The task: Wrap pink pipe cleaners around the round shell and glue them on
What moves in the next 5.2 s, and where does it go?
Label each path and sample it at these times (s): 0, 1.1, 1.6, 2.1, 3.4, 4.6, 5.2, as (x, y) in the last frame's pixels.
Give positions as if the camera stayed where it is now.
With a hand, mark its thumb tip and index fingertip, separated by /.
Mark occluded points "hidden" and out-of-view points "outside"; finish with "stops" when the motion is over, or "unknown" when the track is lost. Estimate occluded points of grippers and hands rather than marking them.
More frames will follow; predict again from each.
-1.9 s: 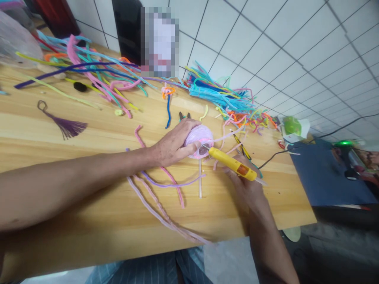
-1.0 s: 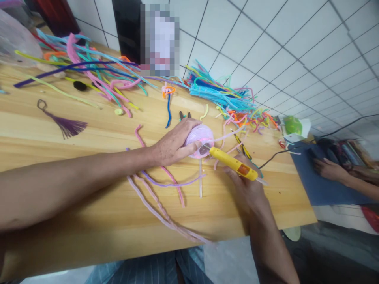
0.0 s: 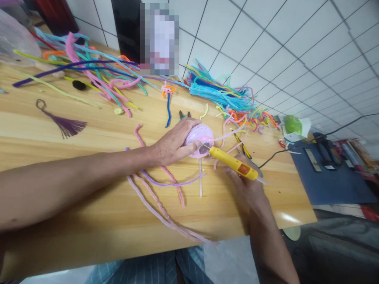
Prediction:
yellow hot glue gun: (236, 165) (237, 165) (295, 159) hidden (283, 164) stops
right hand: (223, 168)/(226, 169) (223, 168)/(226, 168) (278, 163)/(275, 160) unknown

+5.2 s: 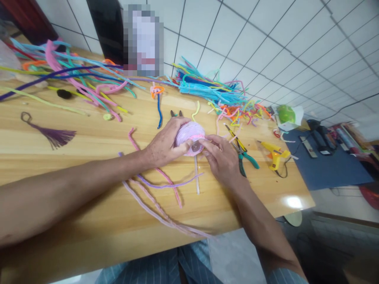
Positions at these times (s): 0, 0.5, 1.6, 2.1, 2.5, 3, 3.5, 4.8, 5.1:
right hand: (205, 151)/(198, 140) (206, 151)/(198, 143) (206, 150)/(198, 143) (202, 151)/(198, 140) (195, 153)/(197, 137) (195, 151)/(197, 138) (195, 150)/(196, 137) stops

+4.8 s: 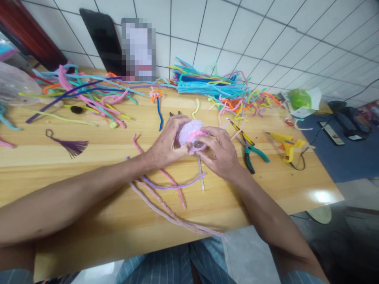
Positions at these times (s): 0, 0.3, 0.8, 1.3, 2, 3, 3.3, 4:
right hand: (198, 149)/(195, 139) (199, 150)/(197, 138) (199, 149)/(197, 137) (200, 149)/(196, 137) (200, 148)/(197, 138) (210, 142)/(202, 138) (211, 142)/(200, 139) (201, 147)/(199, 138)

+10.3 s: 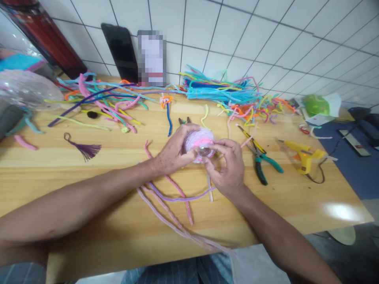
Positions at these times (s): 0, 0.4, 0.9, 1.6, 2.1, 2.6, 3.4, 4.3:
right hand: (207, 156)/(208, 146) (210, 156)/(210, 146) (212, 155)/(211, 144) (207, 158)/(208, 147) (212, 156)/(209, 146) (217, 150)/(213, 148) stops

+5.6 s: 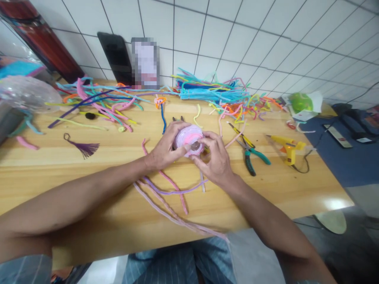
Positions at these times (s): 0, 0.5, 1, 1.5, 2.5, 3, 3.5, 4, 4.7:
left hand: (190, 146)/(192, 127) (194, 148)/(193, 126) (193, 154)/(192, 125) (192, 153)/(193, 125) (190, 148)/(194, 126) (191, 148)/(194, 127) (191, 149)/(194, 127) stops
right hand: (193, 155)/(197, 141) (194, 154)/(198, 140) (195, 154)/(197, 140) (199, 151)/(199, 140) stops

